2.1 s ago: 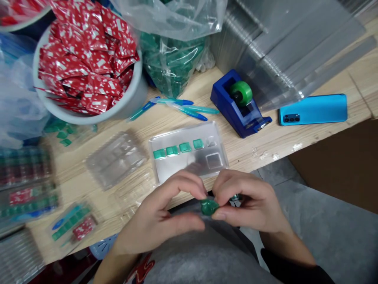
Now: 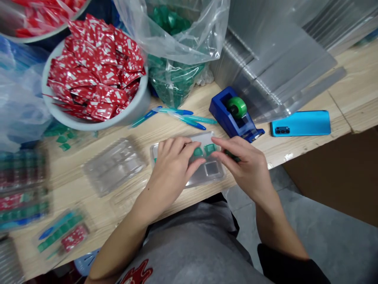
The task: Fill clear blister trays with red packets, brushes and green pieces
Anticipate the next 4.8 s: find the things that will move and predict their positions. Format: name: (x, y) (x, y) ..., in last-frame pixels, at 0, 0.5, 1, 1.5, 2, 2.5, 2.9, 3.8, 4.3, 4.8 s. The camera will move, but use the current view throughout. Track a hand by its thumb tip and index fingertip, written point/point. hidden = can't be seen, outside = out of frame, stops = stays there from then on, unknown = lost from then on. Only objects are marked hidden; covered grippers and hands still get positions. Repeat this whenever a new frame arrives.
green square cap: (198, 152) (132, 140) hidden hidden hidden hidden hidden hidden hidden hidden
green square cap: hidden hidden hidden (183, 185) (197, 191) (201, 174) (196, 157) (196, 152) stops
spare green square cap: hidden hidden (188, 170) (179, 175) (203, 191) (219, 176) (218, 165) (221, 154) (223, 147) (170, 167)
left hand: (202, 156)/(202, 146) (127, 143)/(125, 134) (56, 137)/(62, 131) (171, 188)/(177, 185) (188, 196)/(192, 191) (191, 181)/(199, 166) (193, 160)/(200, 145) (188, 150)/(194, 149) (194, 155)/(195, 149) (170, 170)/(174, 156)

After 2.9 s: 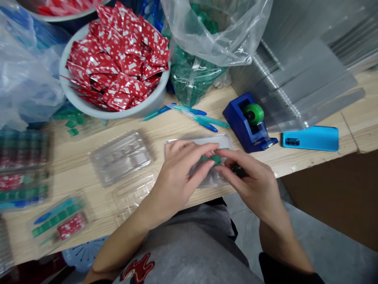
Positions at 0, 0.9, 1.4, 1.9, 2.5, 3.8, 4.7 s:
green square cap: (214, 159) (211, 153) stops
spare green square cap: (237, 170) (243, 159) (246, 152) (192, 166) outside hidden hidden
red patterned packet: hidden hidden hidden hidden hidden (104, 158) (151, 197)
blue and teal brush handle: (156, 113) (156, 113) (156, 113) (156, 113) (156, 113) (156, 113) (154, 124)
left hand: (212, 161)/(221, 148) (204, 151)/(210, 151) (210, 157)/(212, 151) (191, 170)/(196, 156) outside (102, 159)/(107, 152) (169, 110)/(172, 107)
right hand: (216, 165)/(209, 151) (218, 157)/(210, 150) (265, 137)/(231, 130) (209, 175)/(195, 148) (221, 161)/(213, 151) (179, 222)/(158, 218) (159, 209)/(153, 202)

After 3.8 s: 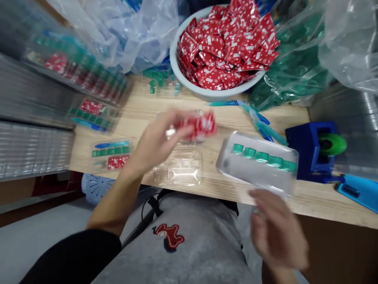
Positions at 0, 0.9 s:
red patterned packet: (197, 126) (186, 175)
blue and teal brush handle: (224, 103) (217, 115)
left hand: (197, 126)/(202, 122) (241, 109)/(242, 107)
right hand: (232, 209)/(229, 195) (190, 189)/(186, 180)

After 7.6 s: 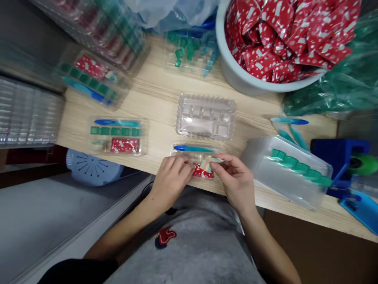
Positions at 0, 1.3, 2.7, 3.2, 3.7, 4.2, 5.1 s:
small bunch of cream and teal brush tips: (210, 163) (196, 175) (171, 168) (178, 170) (177, 165) stops
left hand: (192, 170)/(193, 169) (188, 170)/(194, 164) (168, 168)/(169, 167) (176, 170)/(180, 165) (174, 170)/(174, 164) (169, 167)/(169, 161) (171, 169)/(174, 169)
right hand: (210, 163)/(213, 158) (201, 182)/(193, 172) unknown

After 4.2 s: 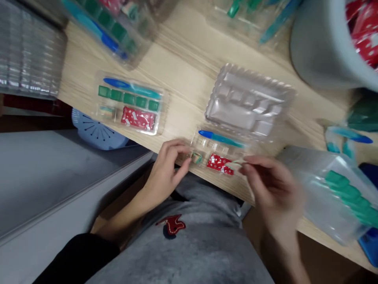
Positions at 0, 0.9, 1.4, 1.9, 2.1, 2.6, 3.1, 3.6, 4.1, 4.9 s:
small bunch of cream and teal brush tips: hidden (218, 161) (217, 161) (202, 174) (201, 175) (215, 177) (213, 175) (210, 179) (206, 183) (193, 161)
left hand: (188, 159)/(190, 152) (189, 161)/(194, 162) (191, 165)/(195, 166) (198, 175)/(199, 174) (198, 176)/(198, 173) (190, 162)/(189, 157) (196, 165)/(197, 160) (193, 168)/(195, 166) (198, 181)/(203, 181) (181, 162)/(180, 162)

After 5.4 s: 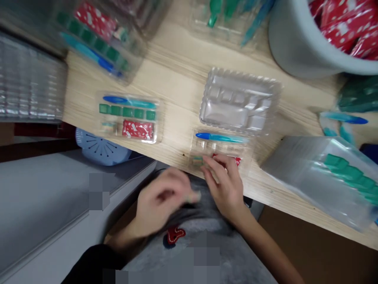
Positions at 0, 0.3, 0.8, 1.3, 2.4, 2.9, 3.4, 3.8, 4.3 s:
clear blister tray with a row of green pieces: (343, 180) (343, 180) (343, 180) (343, 180) (343, 180) (343, 180) outside (236, 199) (221, 154)
green square cap: hidden hidden outside outside outside outside outside (274, 179) (247, 153)
green square cap: (367, 181) (367, 181) (367, 181) (367, 181) (367, 181) (367, 181) outside (263, 179) (235, 151)
right hand: (207, 167)/(201, 159) (225, 175)/(222, 165) (253, 223)/(250, 218) outside (336, 228)/(373, 209) (329, 219)/(361, 203) (307, 239)/(294, 222) (265, 187)/(257, 174) (247, 166)/(250, 153)

